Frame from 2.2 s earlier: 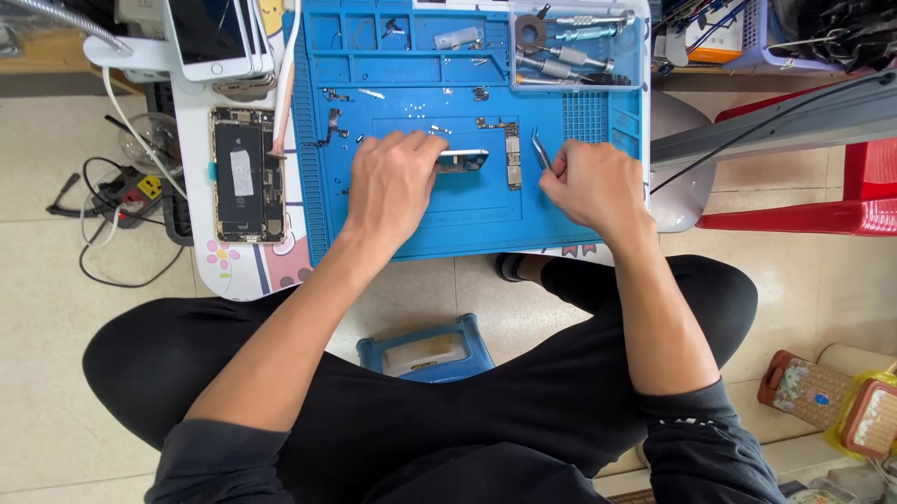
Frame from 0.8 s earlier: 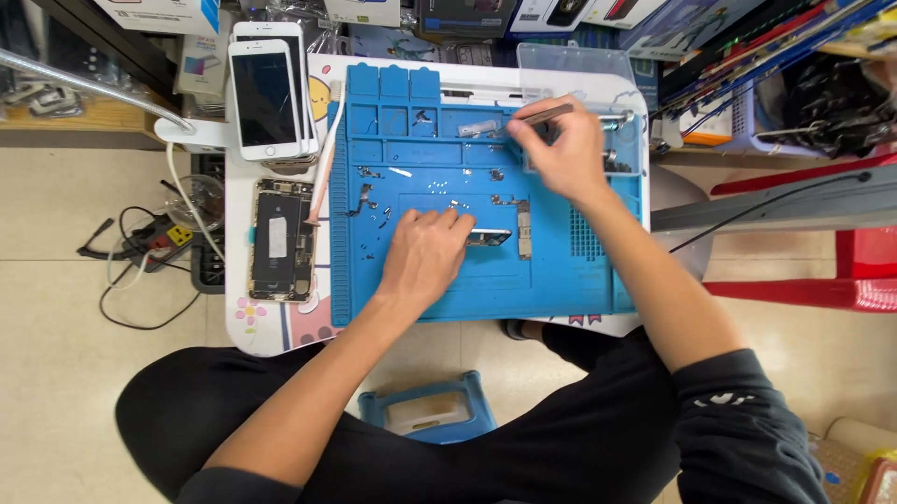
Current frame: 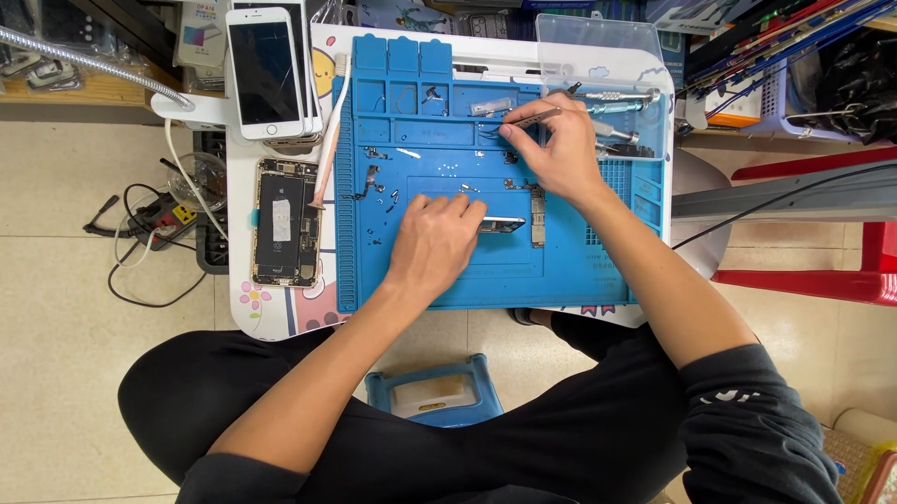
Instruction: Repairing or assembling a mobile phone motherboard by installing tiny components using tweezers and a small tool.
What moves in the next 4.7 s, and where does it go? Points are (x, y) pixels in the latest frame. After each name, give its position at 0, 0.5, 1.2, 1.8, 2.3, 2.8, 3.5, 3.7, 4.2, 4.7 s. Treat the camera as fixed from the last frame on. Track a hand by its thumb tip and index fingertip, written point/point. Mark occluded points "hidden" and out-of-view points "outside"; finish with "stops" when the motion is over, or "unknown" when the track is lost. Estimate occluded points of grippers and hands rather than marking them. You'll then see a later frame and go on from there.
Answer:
curved metal tweezers: (530, 120) (530, 122) (599, 206) (584, 217) (562, 218) (590, 226) (543, 242) (597, 221) (501, 273) (598, 224)
left hand: (471, 222)/(472, 222) (456, 213)/(467, 226) (498, 216)/(494, 200) (497, 215)/(506, 209) (493, 218)/(506, 217) (493, 219)/(502, 221) (490, 211)/(498, 213) stops
right hand: (504, 128)/(505, 123) (503, 126)/(502, 124) (565, 202)/(566, 201) (555, 214)/(554, 214) (532, 219)/(529, 217) (586, 206)/(565, 211) (517, 231)/(516, 218) (583, 203)/(556, 189) (486, 269)/(492, 273) (561, 208)/(553, 191)

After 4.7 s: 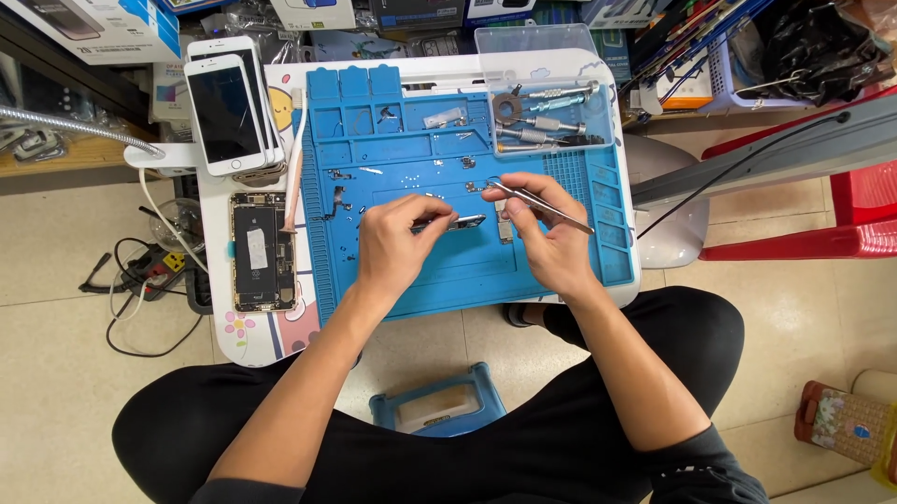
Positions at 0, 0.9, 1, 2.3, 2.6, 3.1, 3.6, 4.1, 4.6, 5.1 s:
curved metal tweezers: (542, 207) (516, 205) (512, 203) (507, 195) (507, 195) (524, 245) (499, 242) (487, 243) stops
left hand: (447, 214)/(451, 211) (446, 212)/(449, 210) (445, 213)/(449, 210) (443, 215)/(449, 212) (443, 215)/(451, 211) (441, 206)/(447, 211) (443, 235)/(446, 214) (433, 226)/(443, 221) stops
right hand: (505, 197)/(497, 183) (479, 201)/(479, 203) (481, 201)/(478, 210) (473, 199)/(470, 209) (472, 198)/(469, 209) (482, 232)/(483, 235) (470, 228)/(466, 234) (460, 231)/(457, 235) stops

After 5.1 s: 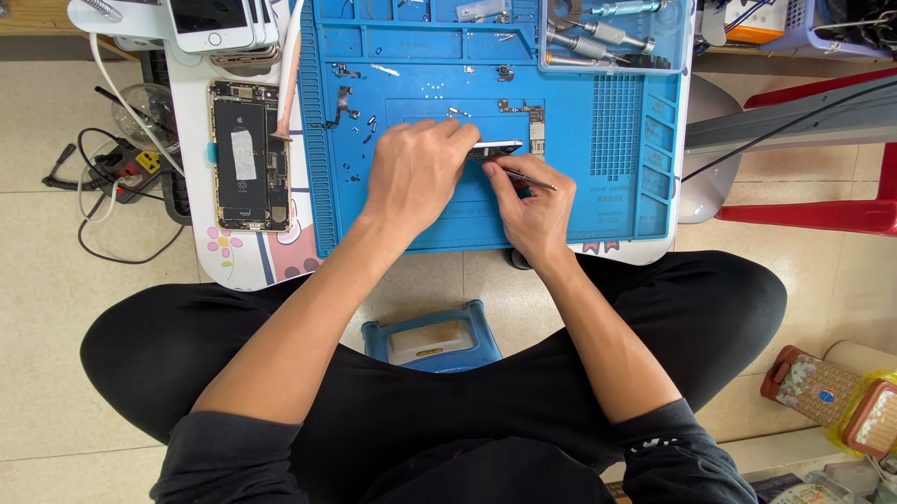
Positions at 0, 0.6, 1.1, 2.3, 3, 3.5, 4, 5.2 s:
curved metal tweezers: (519, 175) (523, 176) (522, 176) (527, 179) (596, 165) (584, 187) (575, 228) (575, 228)
silver precision screwdriver: (611, 34) (611, 34) (611, 34) (611, 34) (611, 34) (611, 34) (612, 34) (520, 126)
right hand: (489, 159)/(487, 165) (494, 158)/(490, 164) (491, 160)/(488, 165) (496, 159)/(492, 169) (593, 174)/(580, 157) (583, 186)/(578, 164) (632, 37)/(635, 29) (508, 128)/(507, 130)

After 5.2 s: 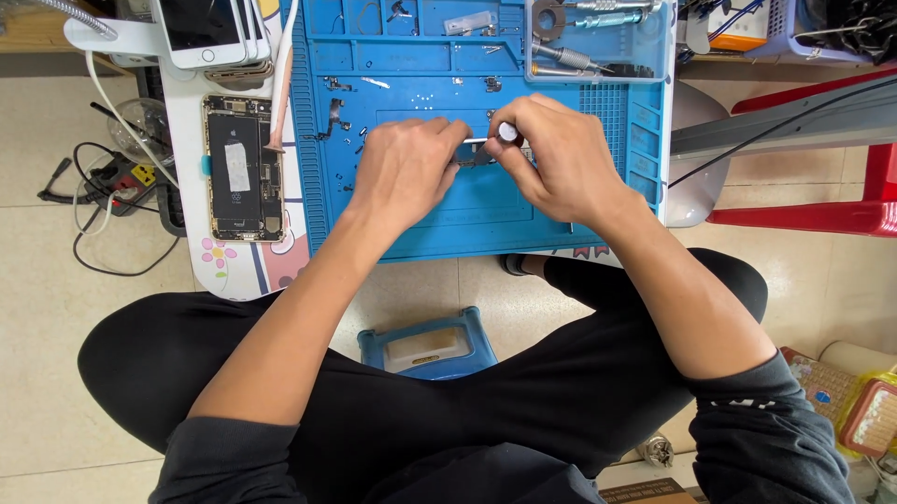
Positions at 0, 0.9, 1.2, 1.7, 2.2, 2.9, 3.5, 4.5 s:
white phone housing: (474, 151) (466, 150) (466, 152) (465, 152) (459, 154) stops
silver precision screwdriver: (506, 133) (483, 136) (483, 137) (481, 137) (460, 136) hidden hidden hidden
left hand: (449, 162)/(457, 146) (448, 154)/(450, 145) (450, 154)/(447, 146) (451, 155)/(447, 147) (444, 158)/(438, 153) stops
right hand: (494, 135)/(494, 137) (478, 138)/(485, 140) (476, 137)/(485, 140) (476, 138)/(483, 140) (460, 127)/(475, 134) (472, 127)/(455, 125) (462, 123)/(457, 113) (461, 137)/(452, 127)

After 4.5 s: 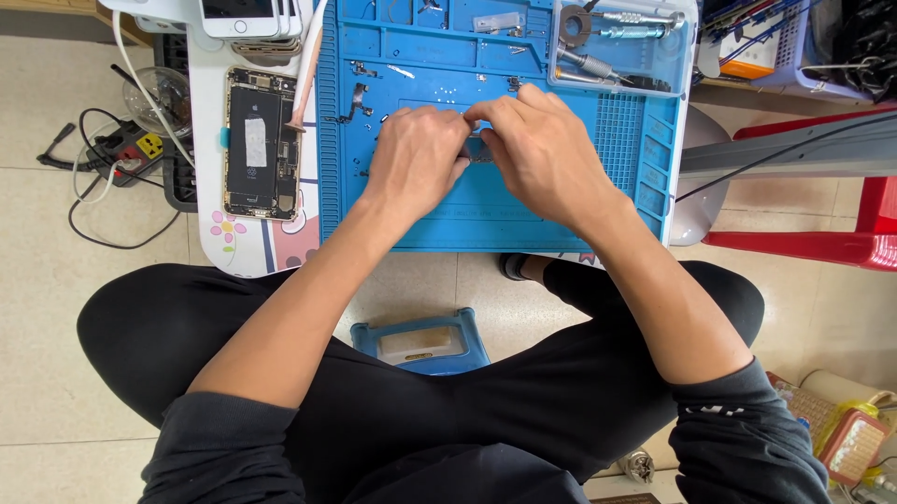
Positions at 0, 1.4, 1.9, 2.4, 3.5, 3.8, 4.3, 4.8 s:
white phone housing: (476, 144) (485, 147) (486, 150) (484, 147) (492, 150) stops
silver precision screwdriver: hidden (529, 145) (538, 136) (531, 139) (645, 39) (629, 46) (620, 52) (622, 50)
left hand: (458, 155)/(452, 149) (458, 156)/(471, 139) (457, 156)/(473, 139) (457, 153)/(472, 136) (451, 146)/(460, 150) stops
right hand: (487, 130)/(479, 119) (509, 141)/(512, 132) (516, 136)/(510, 144) (507, 141)/(513, 139) (669, 30)/(660, 28) (649, 47)/(643, 36) (638, 59)/(635, 57) (603, 115)/(608, 118)

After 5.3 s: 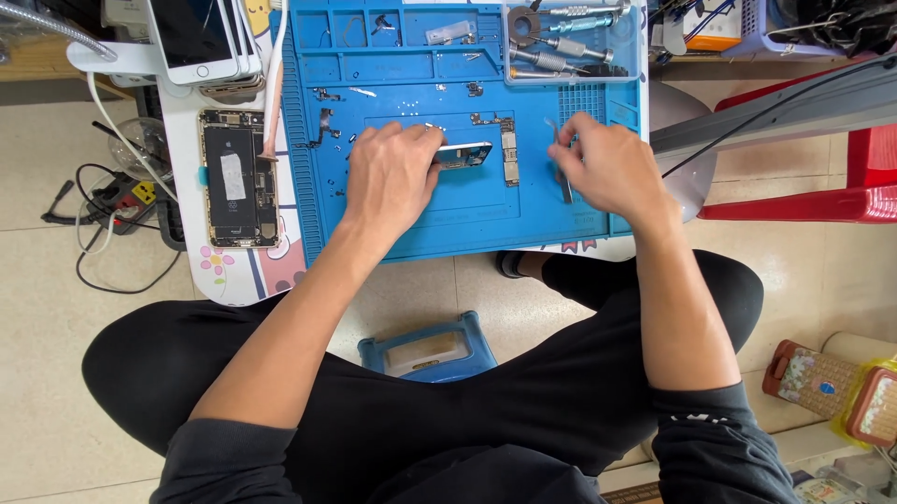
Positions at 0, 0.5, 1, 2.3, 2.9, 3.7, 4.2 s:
curved metal tweezers: (563, 171) (504, 65) (490, 55) (491, 56) (511, 126) (448, 176) (446, 178)
left hand: (430, 165)/(434, 158) (410, 158)/(427, 158) (405, 158)/(429, 156) (403, 158)/(429, 157) (419, 162)/(439, 142) (401, 158)/(438, 138) (402, 160)/(438, 140)
right hand: (559, 149)/(563, 152) (506, 68)/(507, 56) (499, 56)/(497, 45) (499, 54)/(497, 47) (516, 130)/(505, 131) (462, 189)/(459, 182) (463, 190)/(456, 182)

